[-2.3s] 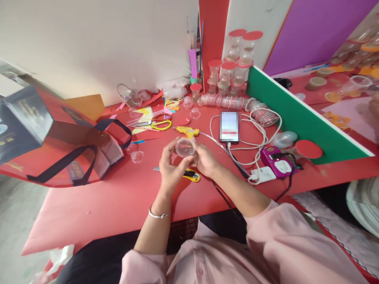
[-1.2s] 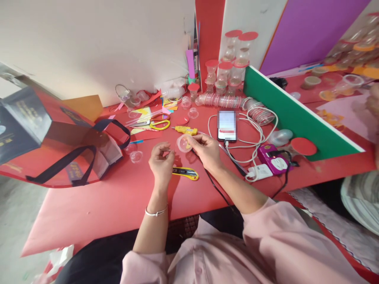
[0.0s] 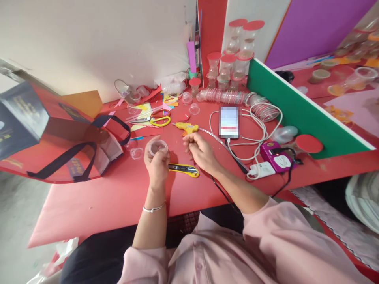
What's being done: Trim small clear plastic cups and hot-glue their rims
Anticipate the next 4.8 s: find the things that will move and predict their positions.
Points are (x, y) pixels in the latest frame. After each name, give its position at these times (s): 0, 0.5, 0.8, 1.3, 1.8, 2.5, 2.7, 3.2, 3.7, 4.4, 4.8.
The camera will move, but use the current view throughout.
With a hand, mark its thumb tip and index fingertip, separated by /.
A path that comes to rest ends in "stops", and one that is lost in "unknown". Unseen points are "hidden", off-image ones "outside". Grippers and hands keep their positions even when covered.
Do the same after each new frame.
small clear plastic cup: (158, 148) (140, 142) (115, 146) (159, 145) (159, 146) (161, 146) (161, 146) (162, 147) (163, 148) (165, 151) (166, 153)
yellow and black utility knife: (183, 170) (174, 166) (179, 149) (186, 144) (183, 150) (188, 146) (188, 146) (193, 144) stops
left hand: (168, 148)/(161, 138) (129, 142)/(137, 133) (103, 147)/(119, 143) (153, 144)/(158, 139) (148, 145)/(159, 139) (168, 151)/(160, 142) (168, 152)/(160, 141) (169, 152)/(161, 140) (171, 152)/(164, 141) (169, 151)/(168, 145) (166, 150)/(170, 153)
right hand: (188, 144)/(182, 141) (176, 172)/(175, 166) (185, 155)/(177, 149) (183, 155)/(183, 138) (183, 157)/(180, 142) (190, 152)/(180, 146) (190, 152)/(180, 146) (193, 151)/(181, 145) stops

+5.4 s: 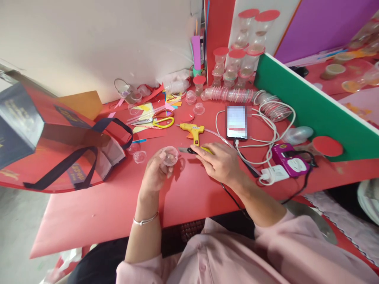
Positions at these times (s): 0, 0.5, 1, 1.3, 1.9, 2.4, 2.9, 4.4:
small clear plastic cup: (170, 156) (169, 158) (168, 161) (165, 160) (168, 158) (159, 156) (166, 154) (166, 161)
yellow and black utility knife: (205, 150) (202, 153) (201, 154) (205, 148) (198, 162) (201, 155) (201, 153) (198, 159)
left hand: (165, 152)/(172, 150) (167, 156)/(172, 150) (161, 153)/(172, 152) (157, 151)/(170, 153) (161, 155)/(167, 147) (162, 158)/(160, 145) (164, 158)/(163, 147) (184, 163)/(172, 157)
right hand: (200, 155)/(191, 147) (196, 159)/(188, 151) (197, 159)/(187, 152) (201, 154)/(192, 145) (196, 159)/(194, 162) (201, 152)/(197, 154) (198, 155)/(190, 146) (191, 165)/(186, 155)

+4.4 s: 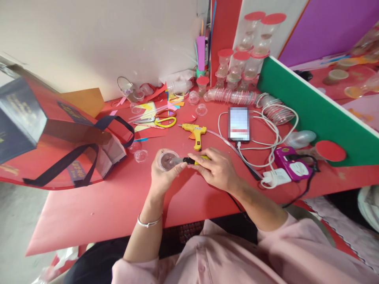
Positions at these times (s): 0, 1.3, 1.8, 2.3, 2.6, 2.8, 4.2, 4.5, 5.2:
small clear plastic cup: (168, 161) (175, 190) (177, 194) (179, 189) (179, 191) (180, 191) (178, 187) (175, 186) (175, 169)
yellow and black utility knife: (200, 159) (210, 183) (210, 183) (210, 182) (211, 182) (211, 182) (214, 178) (213, 180) (212, 175)
left hand: (186, 163)/(174, 157) (194, 193)/(183, 185) (195, 195)/(186, 192) (195, 194)/(183, 183) (197, 195)/(186, 187) (198, 197)/(187, 187) (190, 191)/(180, 180) (176, 189)/(178, 179) (175, 177)/(175, 156)
right hand: (194, 166)/(189, 155) (201, 190)/(195, 179) (203, 191)/(196, 182) (204, 188)/(196, 180) (204, 188)/(197, 180) (205, 188)/(198, 180) (207, 183)/(202, 174) (205, 185)/(200, 176) (207, 167)/(213, 180)

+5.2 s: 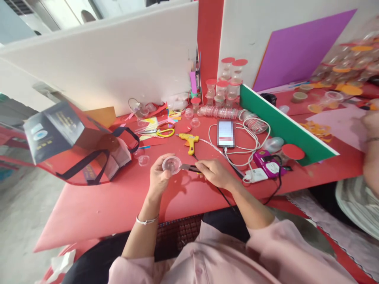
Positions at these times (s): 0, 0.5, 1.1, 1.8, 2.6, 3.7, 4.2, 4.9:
small clear plastic cup: (172, 165) (173, 156) (170, 158) (169, 156) (174, 156) (174, 159) (172, 160) (172, 162)
yellow and black utility knife: (200, 170) (199, 157) (199, 156) (201, 158) (202, 158) (200, 162) stops
left hand: (171, 169)/(172, 156) (174, 157)/(174, 154) (164, 158)/(174, 155) (177, 158)/(171, 153) (184, 162)/(176, 152) (186, 163)/(175, 155) stops
right hand: (196, 163)/(202, 175) (196, 154)/(195, 159) (194, 159)/(192, 151) (197, 161)/(195, 152) (197, 161)/(196, 152) (194, 165)/(192, 156) (193, 166)/(191, 158) (192, 168)/(191, 160)

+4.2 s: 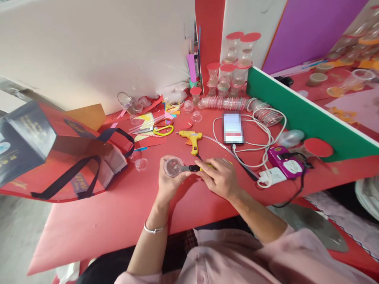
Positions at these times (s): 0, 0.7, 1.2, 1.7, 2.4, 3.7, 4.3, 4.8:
right hand: (198, 171)/(195, 162) (197, 174)/(195, 164) (200, 171)/(196, 162) (201, 171)/(197, 162) (200, 171)/(197, 164) (199, 173)/(196, 164) (204, 165)/(202, 156) (201, 170)/(198, 162)

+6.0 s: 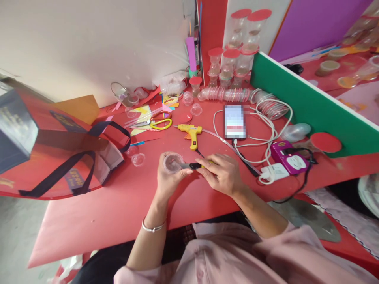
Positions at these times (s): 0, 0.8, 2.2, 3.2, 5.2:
small clear plastic cup: (173, 163) (168, 165) (174, 162) (157, 161) (171, 155)
yellow and black utility knife: (206, 164) (209, 160) (211, 161) (198, 154) (200, 146)
left hand: (193, 169)/(177, 158) (185, 167)/(174, 161) (191, 165)/(178, 156) (172, 163)/(165, 153) (179, 159)/(170, 147)
right hand: (200, 168)/(196, 161) (203, 162)/(200, 155) (199, 166)/(200, 153) (187, 155)/(189, 152) (202, 139)/(193, 147)

